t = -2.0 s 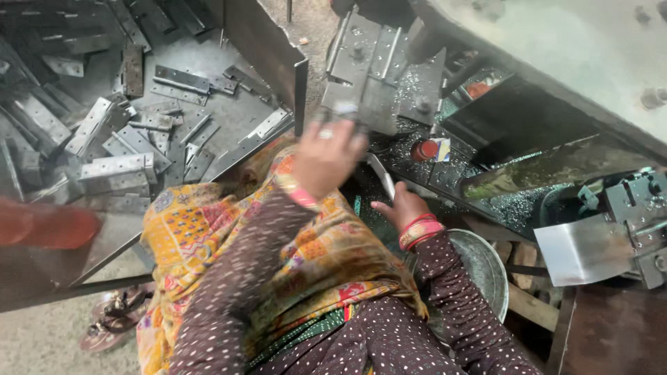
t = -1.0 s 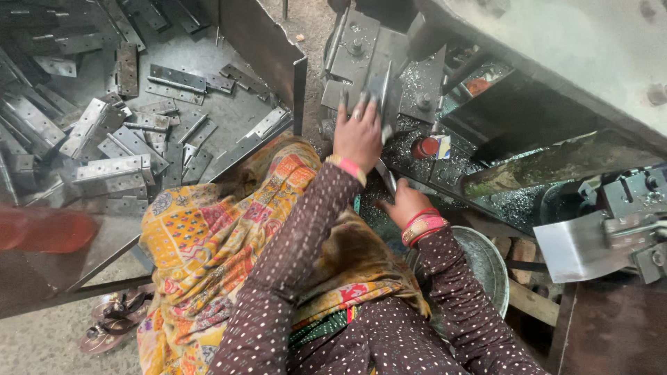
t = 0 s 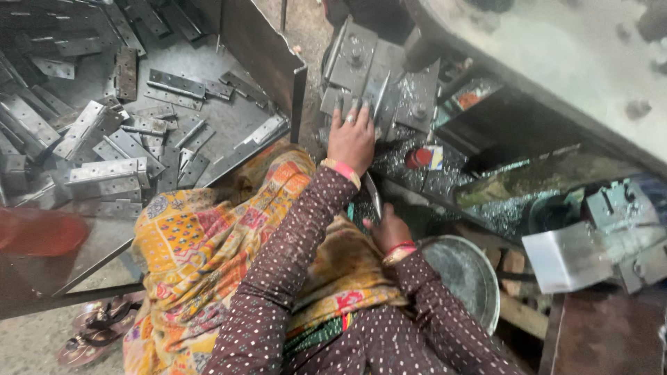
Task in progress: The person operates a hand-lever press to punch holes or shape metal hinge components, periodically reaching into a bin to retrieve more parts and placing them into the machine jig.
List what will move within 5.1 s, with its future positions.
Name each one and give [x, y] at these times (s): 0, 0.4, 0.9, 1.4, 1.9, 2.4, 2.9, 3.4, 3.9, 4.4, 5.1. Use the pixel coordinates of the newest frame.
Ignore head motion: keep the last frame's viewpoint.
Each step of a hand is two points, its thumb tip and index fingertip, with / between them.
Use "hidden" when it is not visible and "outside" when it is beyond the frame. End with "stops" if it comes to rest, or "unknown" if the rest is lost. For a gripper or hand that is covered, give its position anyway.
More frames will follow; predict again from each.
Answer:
metal press lever handle: [373, 196] [372, 196] [372, 198] [373, 198] [383, 182] [383, 186] [383, 186] [374, 195] [376, 196] [374, 195] [383, 190]
steel hinge: [379, 96] [378, 80] [385, 71] [388, 60] [378, 117] [355, 117] [382, 119] [379, 105] [382, 87] [387, 71] [386, 68]
left hand: [368, 131]/[368, 116] [371, 111]/[367, 96] [377, 104]/[374, 92] [376, 92]/[376, 80] [372, 151]/[371, 132] [410, 116]/[406, 104] [384, 149]/[373, 123] [365, 137]/[367, 124] [372, 121]/[372, 108] [379, 107]/[377, 89] [361, 117]/[356, 107]
right hand: [364, 220]/[385, 209] [365, 219]/[383, 207] [365, 223]/[385, 210] [364, 222]/[388, 202] [373, 207]/[399, 196] [372, 208]/[395, 198] [372, 210]/[398, 201] [366, 223]/[387, 211] [366, 225]/[386, 213] [366, 216]/[388, 201] [379, 214]/[400, 204]

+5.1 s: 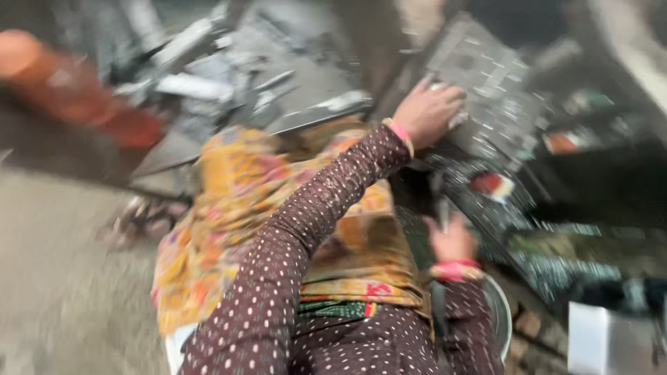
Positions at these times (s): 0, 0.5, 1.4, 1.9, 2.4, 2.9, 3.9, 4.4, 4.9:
metal press lever handle: [440, 198] [450, 202] [453, 199] [454, 198] [453, 202] [451, 200] [438, 197] stops
steel hinge: hidden [177, 82] [439, 79] [469, 117] [479, 107] [486, 107] [490, 99] [495, 98] [504, 83]
left hand: [459, 118]/[458, 107] [204, 103]/[207, 86] [436, 109]/[431, 72] [464, 140]/[463, 127] [479, 120]/[475, 120] [465, 141]/[465, 130] [474, 129]/[473, 118] [473, 130]/[478, 115] [481, 119]/[482, 108]
right hand: [426, 219]/[451, 219] [453, 220]/[474, 208] [446, 213]/[465, 203] [440, 210]/[463, 196] [441, 210]/[462, 198] [436, 211]/[461, 198] [420, 222]/[447, 215] [415, 224]/[442, 218] [420, 225]/[449, 216]

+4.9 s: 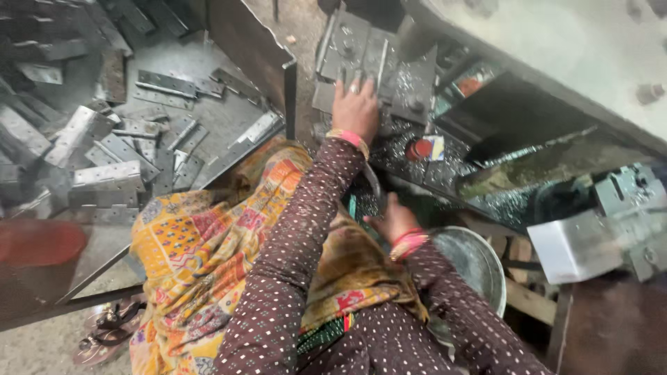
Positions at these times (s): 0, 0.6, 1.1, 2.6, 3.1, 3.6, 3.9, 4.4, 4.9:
metal press lever handle: [373, 183] [378, 187] [378, 184] [372, 188] [374, 186] [376, 184] [378, 192] [387, 192] [386, 187]
steel hinge: [379, 65] [377, 61] [383, 140] [372, 82] [379, 69] [379, 56] [386, 61] stops
steel hinge: [107, 177] [107, 177] [107, 177] [107, 177] [107, 177] [107, 177] [107, 177] [102, 190] [149, 102]
left hand: [375, 103]/[373, 93] [368, 92]/[372, 87] [368, 152]/[371, 145] [377, 110]/[366, 92] [377, 100]/[373, 87] [371, 90]/[370, 76] [350, 123]/[347, 106] [140, 173]/[130, 167] [170, 109]/[156, 90]
right hand: [370, 216]/[392, 197] [371, 206]/[395, 190] [374, 196]/[394, 174] [365, 217]/[384, 204] [365, 215]/[389, 198] [368, 214]/[393, 196] [366, 223]/[392, 202] [381, 216]/[404, 209] [379, 211]/[404, 204]

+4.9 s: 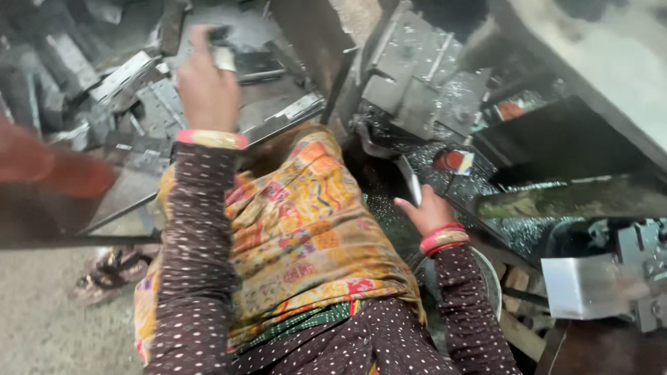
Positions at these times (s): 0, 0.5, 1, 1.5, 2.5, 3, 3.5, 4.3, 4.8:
metal press lever handle: [410, 179] [407, 177] [409, 183] [397, 188] [406, 185] [400, 181] [399, 181] [406, 183] [401, 180]
steel hinge: [206, 44] [413, 101] [422, 99] [422, 90] [428, 76] [429, 66] [429, 55] [417, 130] [403, 92]
left hand: [222, 56]/[213, 34] [407, 136]/[397, 113] [410, 125]/[409, 105] [407, 120]/[409, 101] [417, 108]/[413, 92] [420, 99]/[418, 84] [414, 88]/[415, 73] [407, 152]/[413, 140] [400, 118]/[403, 96]
right hand: [398, 201]/[423, 199] [392, 201]/[420, 197] [392, 202]/[421, 196] [385, 206]/[407, 200] [393, 204]/[416, 194] [390, 206]/[413, 195] [388, 204]/[410, 196] [390, 201]/[415, 195] [385, 204]/[412, 196]

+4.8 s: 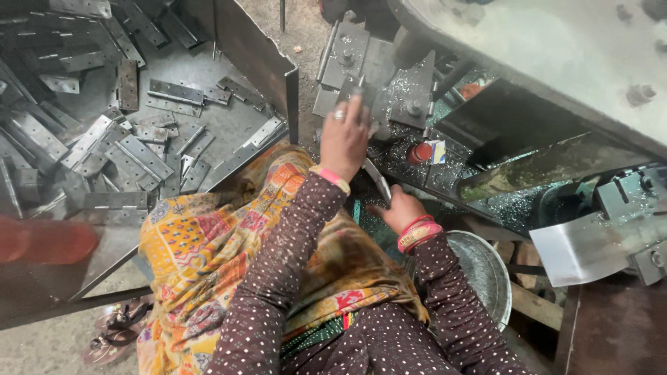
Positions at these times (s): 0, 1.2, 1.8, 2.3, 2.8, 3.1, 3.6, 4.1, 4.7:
steel hinge: [356, 101] [372, 98] [375, 74] [379, 68] [385, 66] stops
steel hinge: [116, 203] [116, 203] [116, 203] [116, 203] [102, 199] [94, 196] [80, 192] [333, 105] [372, 112]
left hand: [361, 125]/[359, 104] [369, 125]/[366, 111] [373, 106]/[368, 93] [373, 106]/[371, 93] [357, 115]/[348, 105] [149, 171]/[150, 174] [128, 192]/[134, 191] [358, 142]/[345, 106] [379, 137]/[365, 112]
right hand: [368, 209]/[394, 196] [371, 215]/[393, 201] [371, 206]/[396, 193] [372, 212]/[395, 196] [378, 218]/[402, 203] [378, 218]/[402, 210] [378, 215]/[402, 205] [376, 214]/[399, 205] [371, 213]/[397, 201]

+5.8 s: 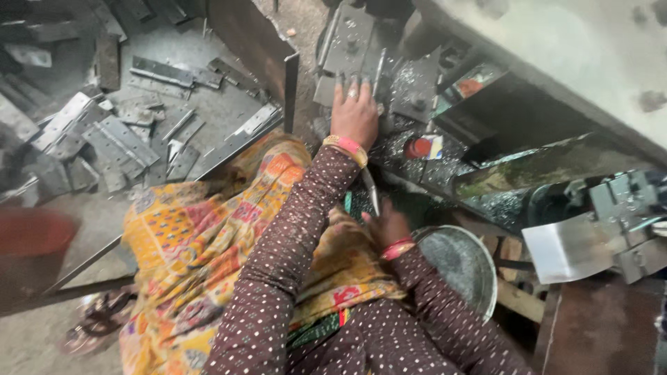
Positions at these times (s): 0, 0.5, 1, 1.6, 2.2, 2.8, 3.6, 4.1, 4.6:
metal press lever handle: [370, 191] [370, 189] [371, 190] [385, 182] [377, 175] [370, 186] [378, 177] [381, 181] [392, 179]
steel hinge: [376, 75] [381, 58] [384, 46] [375, 128] [357, 96] [377, 87] [378, 63] [382, 54] [377, 63]
left hand: [372, 107]/[367, 91] [376, 96]/[374, 82] [376, 80]/[375, 67] [370, 150]/[371, 138] [365, 124]/[358, 105] [367, 120]/[366, 103] [376, 95]/[370, 82] [377, 90]/[374, 75] [385, 100]/[380, 86]
right hand: [364, 213]/[383, 199] [363, 213]/[385, 193] [362, 213]/[383, 198] [370, 202]/[395, 190] [366, 201]/[392, 192] [360, 216]/[379, 200] [367, 204]/[393, 189] [369, 207]/[394, 193] [379, 200]/[407, 189]

